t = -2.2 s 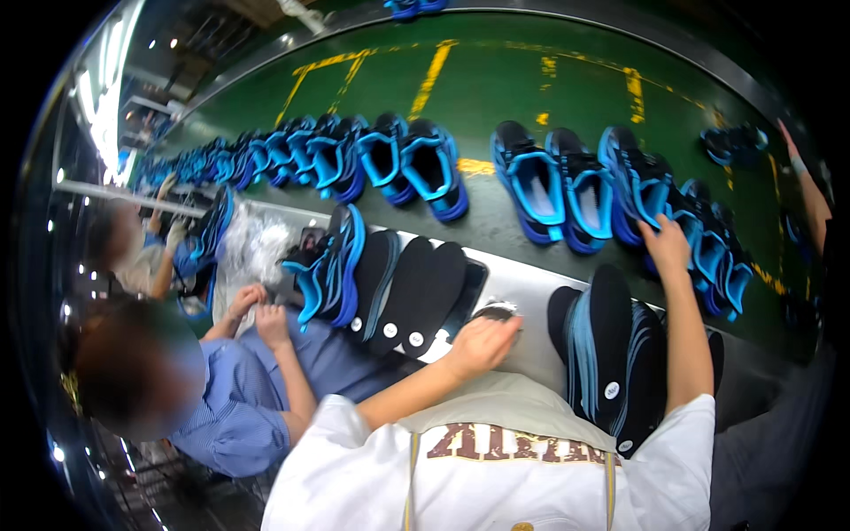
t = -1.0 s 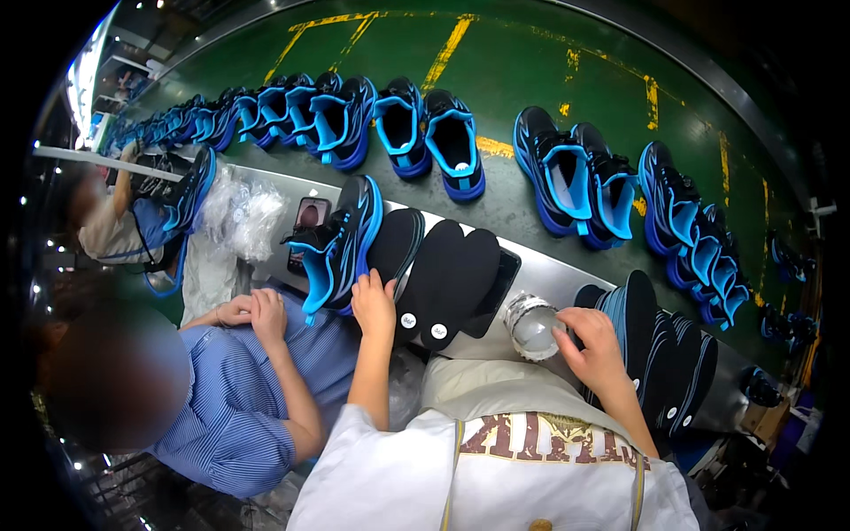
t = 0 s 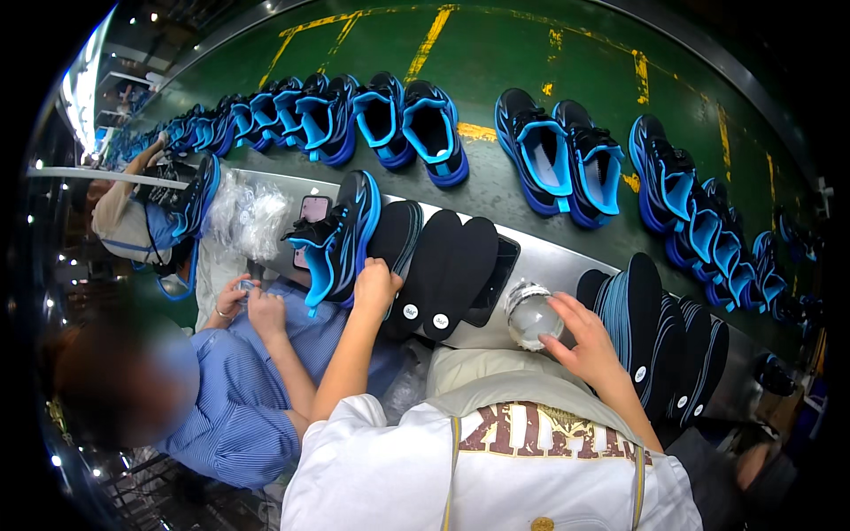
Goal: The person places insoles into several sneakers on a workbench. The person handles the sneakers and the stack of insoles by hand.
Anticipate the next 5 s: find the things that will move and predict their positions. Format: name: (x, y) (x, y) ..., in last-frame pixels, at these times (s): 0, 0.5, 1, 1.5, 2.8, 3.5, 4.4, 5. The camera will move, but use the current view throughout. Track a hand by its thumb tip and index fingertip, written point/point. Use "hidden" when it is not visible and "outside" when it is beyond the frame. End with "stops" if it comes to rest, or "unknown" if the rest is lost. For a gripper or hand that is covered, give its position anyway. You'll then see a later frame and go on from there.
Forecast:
black and blue sneaker: (534, 151) (534, 151) (534, 151) (534, 151) (526, 163) (522, 163) (522, 173) (531, 174)
black insole with blue underside: (392, 242) (398, 244) (402, 261) (417, 255) (542, 177) (536, 182) (533, 191) (555, 204)
clear plastic bottle: (533, 316) (534, 334) (539, 336) (610, 343) stops
left hand: (394, 275)/(380, 269) (389, 263)/(377, 254) (422, 240)/(402, 202) (431, 204)/(406, 216) (522, 137)/(515, 136) (523, 142)/(512, 149) (523, 145)/(515, 151) (548, 180)/(534, 163)
right hand: (547, 339)/(552, 302) (567, 322)/(577, 289) (555, 335)/(558, 313) (542, 313)/(560, 264) (561, 215)/(562, 207) (546, 214)/(556, 205) (549, 219)/(547, 215) (570, 264)/(578, 254)

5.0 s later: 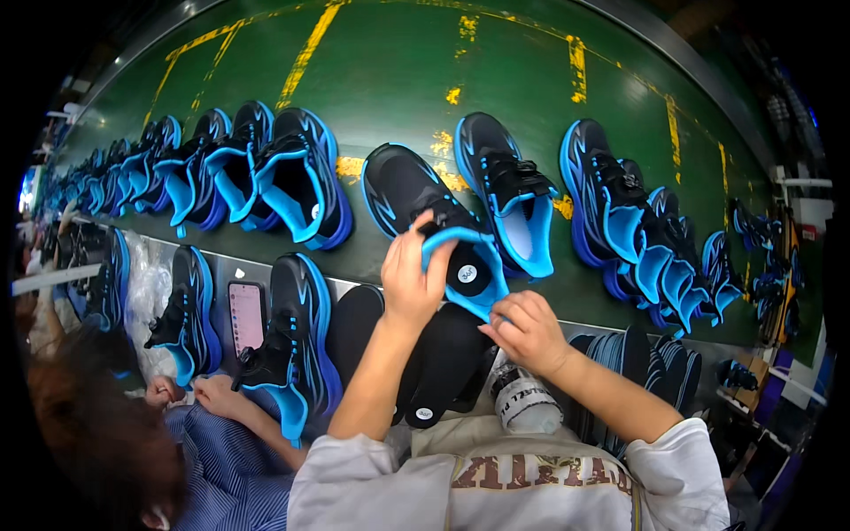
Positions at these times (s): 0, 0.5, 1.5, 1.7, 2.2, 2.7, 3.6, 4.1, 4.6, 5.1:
black and blue sneaker: (432, 228) (406, 189) stops
black and blue sneaker: (505, 192) (505, 192) (518, 226) (509, 220) (500, 216) (498, 218) (512, 241) (509, 229) (487, 181) (489, 180)
black and blue sneaker: hidden (668, 250) (668, 250) (668, 250) (668, 250) (668, 250) (668, 250) (668, 250) (668, 250) (696, 249)
black and blue sneaker: hidden (690, 277) (690, 277) (690, 277) (690, 277) (690, 277) (690, 277) (690, 277) (695, 277) (713, 270)
black insole with blue underside: (465, 269) (410, 208) (410, 208) (410, 208) (410, 208) (410, 208) (410, 208) (410, 208) hidden hidden
black insole with blue underside: hidden (652, 395) (535, 237) (530, 244) (516, 235) (508, 236) (546, 271) (540, 253) hidden hidden
left hand: (453, 243)/(433, 223) (376, 107)/(354, 82) (522, 196)/(511, 202) (519, 200)/(503, 199) (509, 191)/(495, 204) (504, 197)/(492, 198) (526, 248)/(519, 226) (521, 215)/(497, 199) (464, 182)/(456, 193) (619, 293)/(637, 244)
right hand: (489, 331)/(499, 322) (649, 409)/(669, 392) (548, 264)/(550, 267) (541, 276)/(551, 264) (519, 256)/(520, 249) (526, 268)/(525, 257) (566, 336)/(563, 323) (550, 332)/(538, 281) (657, 319)/(672, 288) (683, 292)/(694, 282)

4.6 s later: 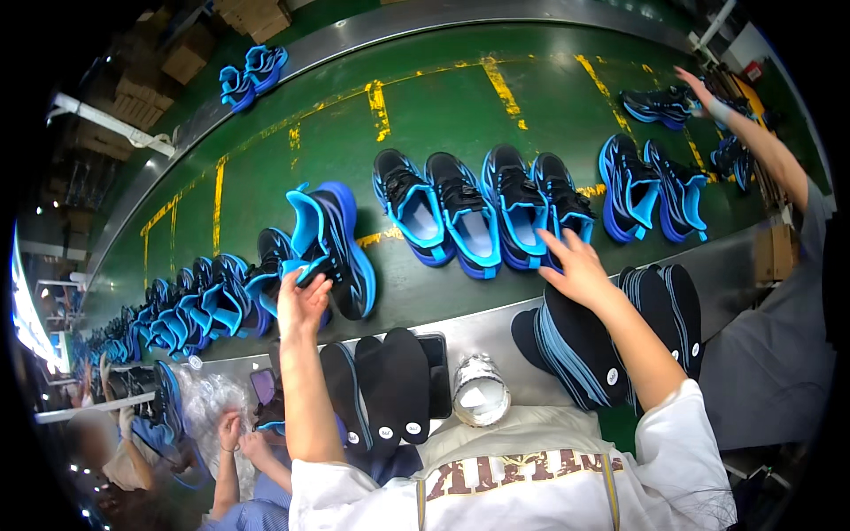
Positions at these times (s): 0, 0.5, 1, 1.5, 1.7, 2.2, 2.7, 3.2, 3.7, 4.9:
black and blue sneaker: (412, 207) (404, 197) (475, 212) (485, 228) (479, 227) (478, 225) (478, 227) (483, 228) (481, 228) (477, 217)
black and blue sneaker: (464, 215) (464, 214) (545, 218) (540, 209) stops
black and blue sneaker: (514, 207) (567, 178) (570, 171) stops
black and blue sneaker: (563, 207) (609, 182) (612, 188) stops
black insole with blue underside: (582, 332) (582, 332) (585, 328) (599, 326) (550, 241) (499, 236) (498, 228) (502, 235) hidden (505, 231)
left hand: (293, 265)/(306, 271) (474, 273)/(462, 223) (557, 266)/(552, 236) (466, 187)/(465, 202) (473, 190)/(473, 207) (476, 194)/(471, 206) (477, 196)/(476, 207) (479, 202)/(473, 196) (496, 206)/(484, 194) (495, 217)/(478, 190)
right hand: (544, 272)/(544, 233) (587, 226)/(596, 207) (591, 380)/(613, 356) (625, 362)/(630, 329) (582, 280)/(584, 268) (509, 261)/(511, 247) (503, 246)/(503, 244) (512, 254)/(513, 250) (488, 249)/(474, 242) (513, 269)/(521, 255)

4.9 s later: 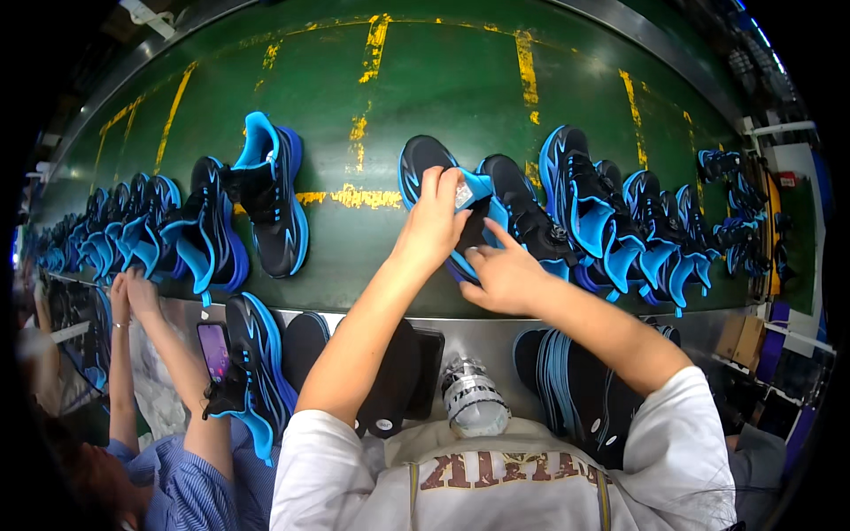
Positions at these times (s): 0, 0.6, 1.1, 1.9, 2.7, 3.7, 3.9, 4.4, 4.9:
black and blue sneaker: (448, 206) (413, 226) (402, 221) stops
black and blue sneaker: (526, 215) (526, 215) (526, 215) (517, 227) (511, 232) (501, 237) (504, 234) (514, 239) (510, 243)
black insole with blue underside: (474, 232) (410, 222) (421, 247) stops
black insole with blue underside: hidden (639, 378) (622, 383) (535, 247) (525, 251) hidden hidden (539, 269) (532, 262)
left hand: (468, 216)/(460, 178) (385, 181)/(385, 171) (511, 258)/(508, 232) (536, 200)/(518, 215) (535, 208)/(516, 226) (548, 238)/(535, 220) (537, 229)/(522, 216) (537, 244)/(539, 228) (517, 235)/(508, 229)
right hand: (469, 284)/(484, 268) (551, 366)/(560, 340) (614, 431)/(636, 403) (531, 278)/(532, 263) (532, 267)/(532, 264) (494, 252)/(489, 242) (505, 259)/(501, 252) (555, 315)/(561, 302) (588, 312)/(598, 284)

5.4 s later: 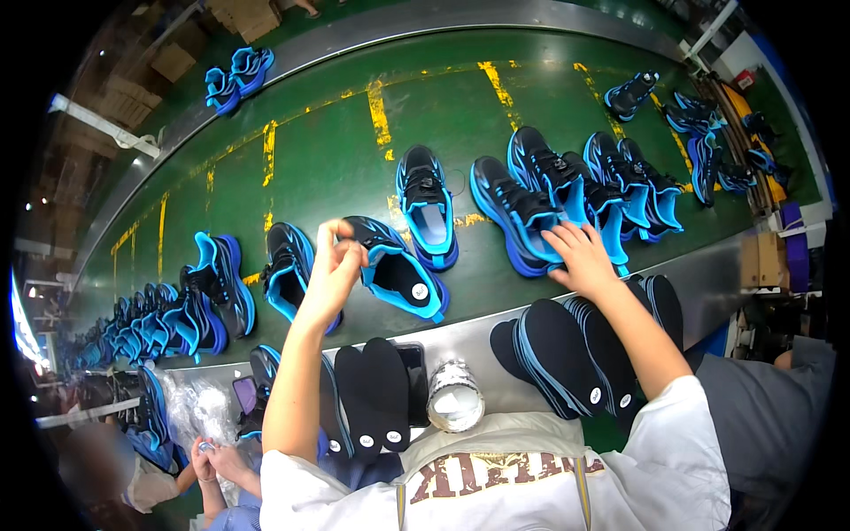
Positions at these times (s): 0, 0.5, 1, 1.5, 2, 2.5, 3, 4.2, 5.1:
black and blue sneaker: (425, 207) (424, 207) (471, 238) (459, 238) (459, 242) (455, 237) (458, 240) (462, 254) (456, 243)
black insole with blue underside: hidden (644, 322) (644, 322) (641, 314) (546, 245) (469, 247) (471, 247) (483, 268) (487, 254)
black insole with blue underside: (667, 312) (667, 312) (667, 312) (667, 312) (667, 312) (667, 312) (667, 312) (667, 312) (695, 302)
left hand: (358, 243)/(355, 239) (426, 197)/(413, 176) (457, 199)/(442, 209) (443, 199)/(436, 206) (448, 205)/(441, 217) (445, 204)/(443, 219) (448, 207)/(448, 221) (462, 251)/(447, 246) (432, 220)/(439, 235)
right hand: (553, 273)/(554, 242) (567, 399)/(587, 382) (567, 393)/(588, 364) (646, 354)/(656, 336) (587, 288)/(590, 275) (478, 275)/(482, 260) (474, 263)/(475, 261) (521, 318)/(518, 304) (694, 341)/(705, 334)

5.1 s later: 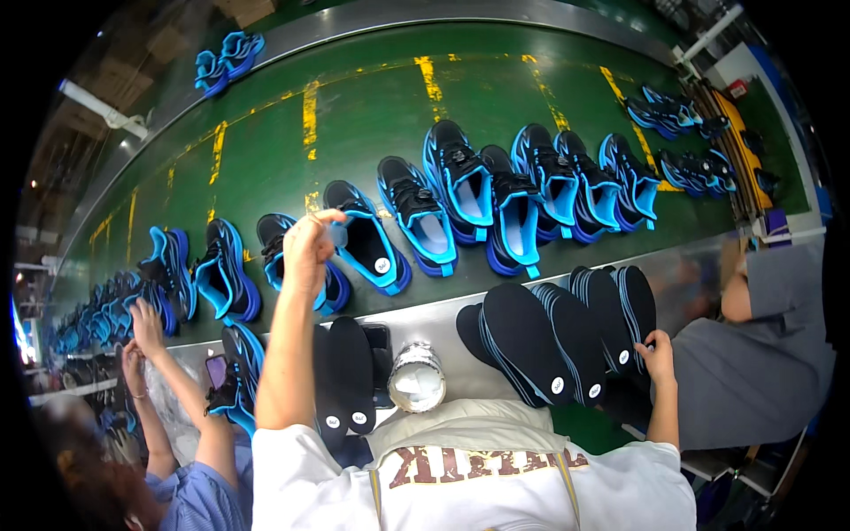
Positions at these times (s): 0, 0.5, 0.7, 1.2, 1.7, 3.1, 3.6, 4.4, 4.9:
black and blue sneaker: (417, 215) (417, 213) (414, 214) (409, 212) (406, 217) (408, 205) (454, 218) stops
black insole with blue underside: (639, 308) (513, 248) (467, 251) (426, 233) (419, 228) hidden (482, 230) (533, 240) (481, 235)
left hand: (321, 217)/(327, 232) (430, 206)/(416, 191) (417, 180)/(403, 194) (423, 203)/(404, 199) (415, 188)/(399, 211) (423, 174)/(408, 175) (473, 183)/(456, 189) (464, 191)/(447, 196) (449, 190)/(439, 207)
right hand: (638, 349)/(651, 342) (554, 263)/(555, 263) (477, 260)/(483, 262) (435, 259)/(445, 243) (429, 242)/(430, 239) (447, 246)/(452, 227) (503, 252)/(498, 224) (551, 248)/(555, 253) (483, 243)/(487, 240)

